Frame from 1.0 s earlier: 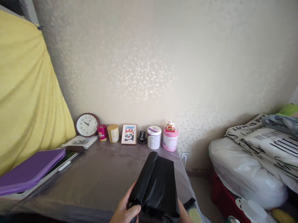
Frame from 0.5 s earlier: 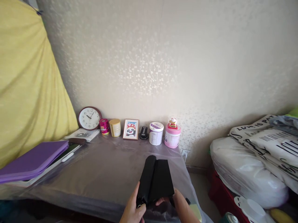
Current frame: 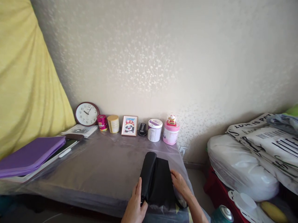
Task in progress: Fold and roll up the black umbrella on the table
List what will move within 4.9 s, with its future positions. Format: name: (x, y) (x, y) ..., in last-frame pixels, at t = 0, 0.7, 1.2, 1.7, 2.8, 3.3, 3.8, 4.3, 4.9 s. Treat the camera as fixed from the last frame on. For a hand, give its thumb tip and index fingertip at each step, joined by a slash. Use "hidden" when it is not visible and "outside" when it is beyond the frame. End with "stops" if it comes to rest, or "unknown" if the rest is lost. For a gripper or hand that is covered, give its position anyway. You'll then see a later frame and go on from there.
black folding umbrella: (155, 180) (153, 179) (151, 178) (149, 177) (149, 176) (151, 177) (152, 177) (150, 177) (148, 176)
left hand: (143, 200)/(140, 178) (142, 201)/(140, 177) (142, 203)/(141, 184) (140, 202)/(140, 187) (139, 204)/(144, 180) (139, 202)/(143, 179) (140, 199)/(143, 178) (139, 200)/(143, 179) (139, 202)/(143, 187)
right hand: (171, 172)/(167, 173) (160, 165)/(159, 166) (146, 163)/(145, 161) (141, 163)/(139, 168) (143, 163)/(139, 166) (158, 152)/(157, 151) (168, 166)/(165, 170) (162, 166)/(162, 172) (147, 161)/(148, 158)

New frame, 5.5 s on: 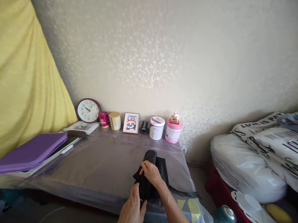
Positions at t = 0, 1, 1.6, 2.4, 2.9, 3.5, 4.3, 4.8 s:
left hand: (141, 199)/(140, 184) (146, 198)/(145, 179) (144, 201)/(145, 181) (143, 196)/(144, 181) (143, 196)/(144, 181) (143, 196)/(142, 182) (143, 195)/(141, 175) (143, 196)/(141, 178)
right hand: (143, 164)/(140, 167) (141, 168)/(137, 170) (145, 157)/(142, 160) (169, 161)/(166, 165) (159, 168)/(160, 166) (146, 165)/(148, 160) (143, 165)/(141, 164) (142, 166)/(139, 166)

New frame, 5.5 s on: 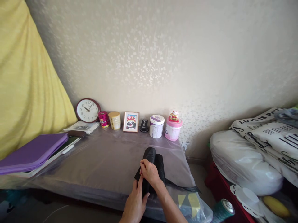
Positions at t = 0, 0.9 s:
right hand: (143, 164)/(139, 164) (147, 158)/(155, 151)

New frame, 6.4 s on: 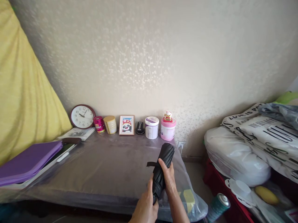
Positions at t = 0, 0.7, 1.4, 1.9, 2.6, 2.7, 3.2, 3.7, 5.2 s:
black folding umbrella: (162, 170) (160, 170) (155, 171) (154, 170) (154, 171) (152, 172) (151, 172) (151, 173) (143, 165)
right hand: (161, 160)/(163, 160) (159, 162)/(162, 161) (154, 166)/(156, 160) (156, 169)/(155, 169) (149, 166)/(148, 167) (150, 163)/(149, 164) (151, 167)/(147, 163) (156, 168)/(155, 168) (174, 169)/(172, 168)

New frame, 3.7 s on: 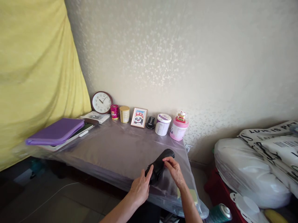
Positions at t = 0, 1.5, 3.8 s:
black folding umbrella: (159, 165) (152, 156) (161, 164)
left hand: (145, 186)/(152, 165) (143, 169)/(142, 168) (148, 180)/(150, 168)
right hand: (165, 162)/(163, 161) (181, 167)/(179, 166) (189, 183)/(190, 188)

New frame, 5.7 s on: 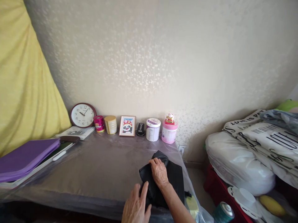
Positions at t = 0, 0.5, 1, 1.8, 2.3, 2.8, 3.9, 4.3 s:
left hand: (144, 205)/(147, 182) (145, 203)/(154, 181) (143, 204)/(153, 182) (145, 202)/(151, 179) (145, 202)/(148, 180) (145, 201)/(148, 185) (145, 200)/(149, 179) (146, 199)/(150, 178)
right hand: (152, 164)/(149, 163) (152, 168)/(148, 167) (153, 159)/(151, 160) (179, 171)/(179, 171) (166, 169)/(165, 165) (151, 165)/(151, 161) (149, 173)/(145, 172) (154, 156)/(150, 157)

